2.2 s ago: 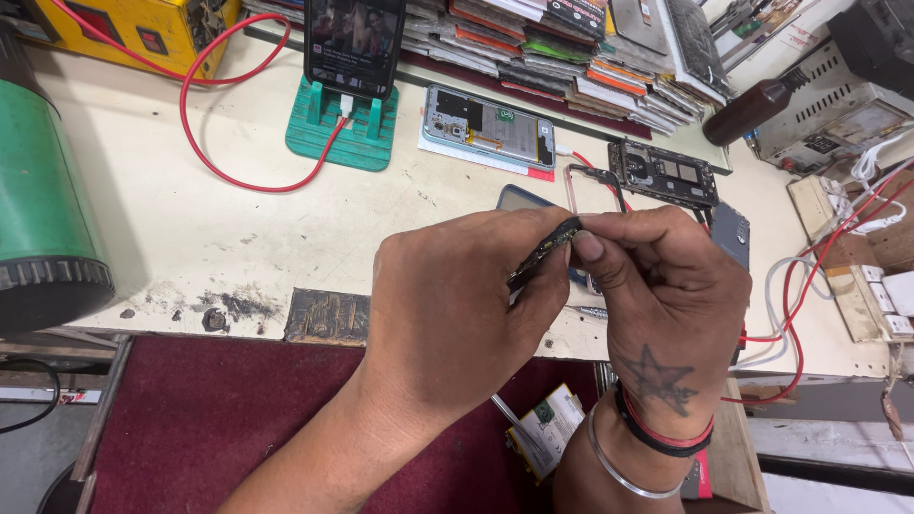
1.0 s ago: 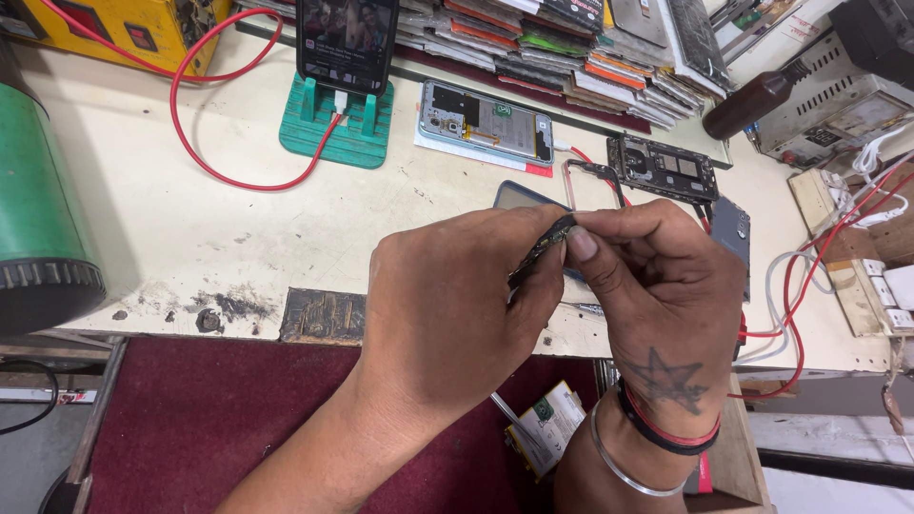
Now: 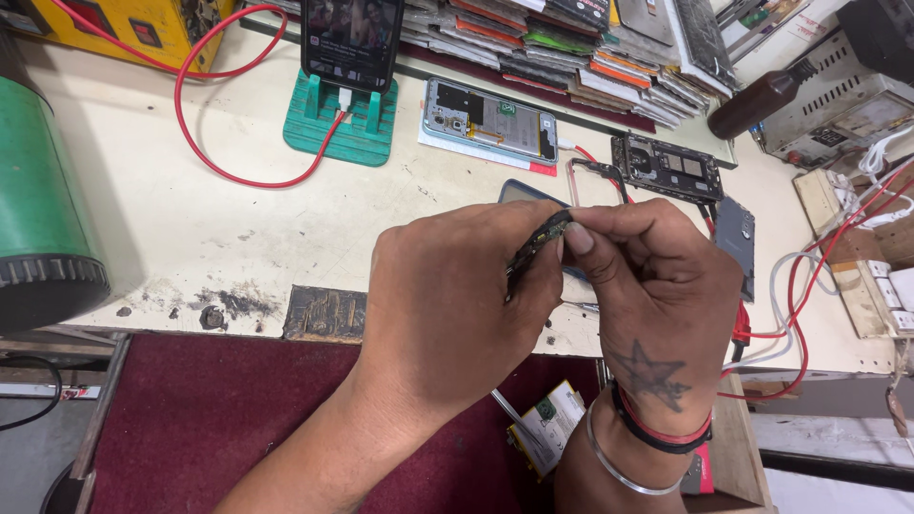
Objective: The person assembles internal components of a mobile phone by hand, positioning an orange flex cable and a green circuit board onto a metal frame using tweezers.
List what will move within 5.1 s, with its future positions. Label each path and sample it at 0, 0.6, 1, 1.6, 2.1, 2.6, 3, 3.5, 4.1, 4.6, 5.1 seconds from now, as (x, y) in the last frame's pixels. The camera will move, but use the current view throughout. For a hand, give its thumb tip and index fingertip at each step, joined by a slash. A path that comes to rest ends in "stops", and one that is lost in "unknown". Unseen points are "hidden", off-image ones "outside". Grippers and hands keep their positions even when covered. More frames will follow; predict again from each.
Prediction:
left hand: (560, 248)/(558, 237) (554, 249)/(556, 242) (553, 255)/(558, 237) (555, 252)/(558, 240) (552, 255)/(559, 235) (556, 253)/(554, 244) (554, 250)/(542, 255) (555, 246)/(547, 247) (560, 250)/(554, 246) (560, 253)/(554, 249) (556, 259)/(564, 241)

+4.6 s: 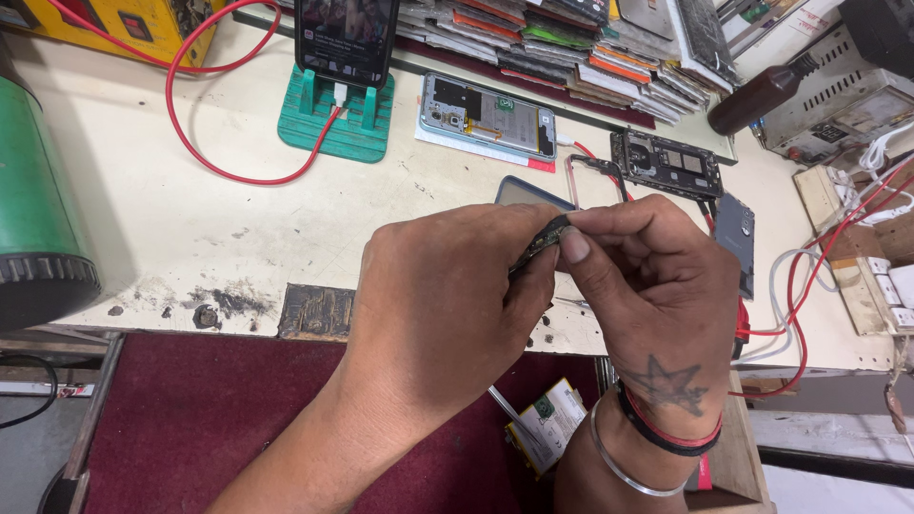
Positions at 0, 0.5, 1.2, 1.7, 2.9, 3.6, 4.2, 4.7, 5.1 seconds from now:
left hand: (553, 251)/(547, 247) (549, 256)/(557, 239) (538, 258)/(542, 246) (542, 251)/(551, 237) (543, 251)/(540, 249) (539, 251)/(530, 255) (538, 252)/(524, 258) (536, 260)/(535, 253) (535, 257)/(528, 259)

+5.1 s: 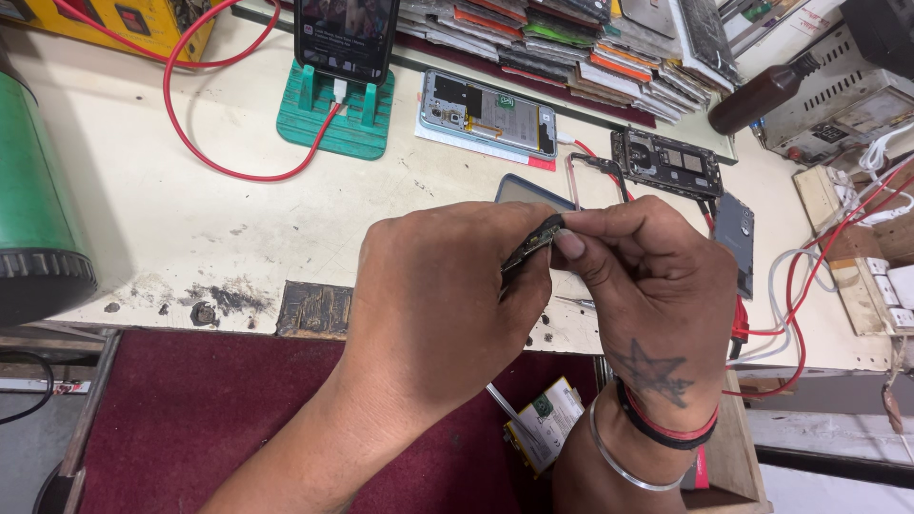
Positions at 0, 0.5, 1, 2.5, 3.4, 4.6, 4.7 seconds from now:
metal phone frame with green circuit board and orange flex cable: (531, 244) (532, 247) (530, 245) (526, 301) (555, 310) (560, 297) (558, 297)
left hand: (545, 251)/(538, 254) (545, 252)/(543, 253) (541, 247)/(538, 254) (562, 233)/(568, 210) (546, 262)/(537, 214) (567, 249)/(546, 205) (565, 249)/(544, 205)
right hand: (565, 235)/(572, 223) (563, 237)/(571, 228) (561, 234)/(568, 225) (574, 257)/(573, 218) (596, 259)/(587, 229) (556, 271)/(562, 234) (554, 272)/(560, 236)

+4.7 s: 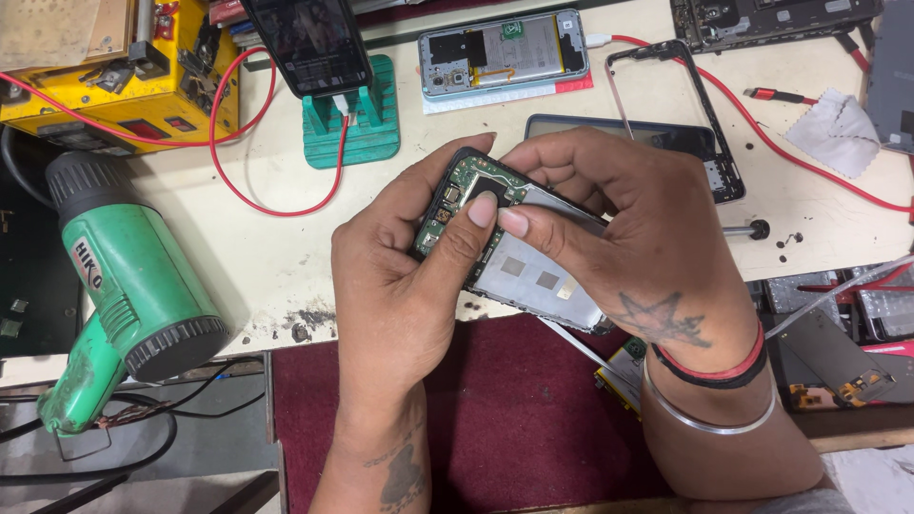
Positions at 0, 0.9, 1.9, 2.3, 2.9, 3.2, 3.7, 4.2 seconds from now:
metal phone frame with green circuit board and orange flex cable: (517, 243) (513, 244) (515, 243) (523, 238) (519, 230) (521, 232) (518, 224) (517, 221)
left hand: (491, 200)/(477, 143) (489, 200)/(479, 144) (484, 194)/(476, 140) (493, 194)/(484, 142) (511, 234)/(489, 116) (514, 233)/(500, 124) (505, 224)/(486, 114) (487, 196)/(472, 113)
right hand: (506, 218)/(512, 166) (502, 216)/(516, 166) (501, 214)/(516, 164) (511, 211)/(518, 167) (515, 208)/(521, 171) (518, 206)/(525, 177) (507, 195)/(514, 162) (501, 189)/(507, 148)

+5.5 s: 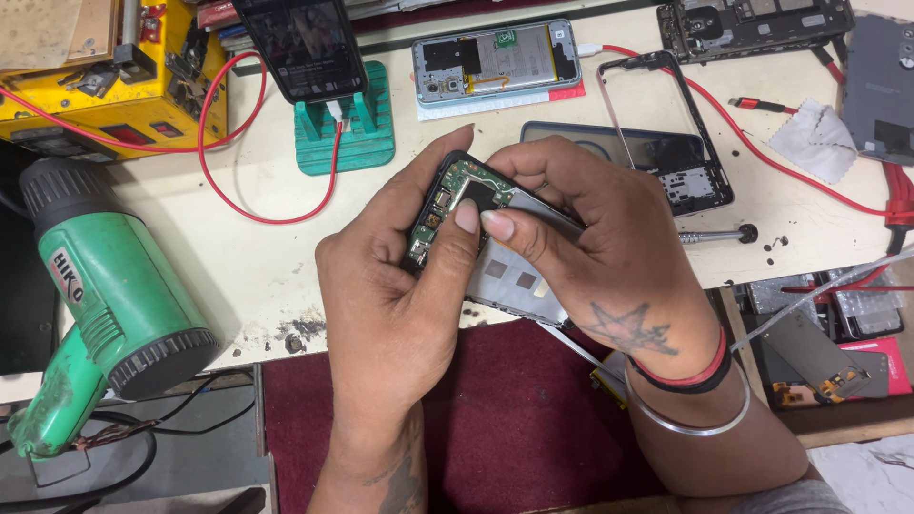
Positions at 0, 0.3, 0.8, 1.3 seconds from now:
metal phone frame with green circuit board and orange flex cable: (503, 246) (499, 244) (503, 245) (478, 240)
left hand: (477, 206)/(460, 137) (470, 199)/(454, 134) (472, 204)/(454, 133) (431, 197)/(408, 129)
right hand: (485, 219)/(494, 173) (480, 210)/(493, 170) (482, 214)/(493, 168) (488, 214)/(505, 190)

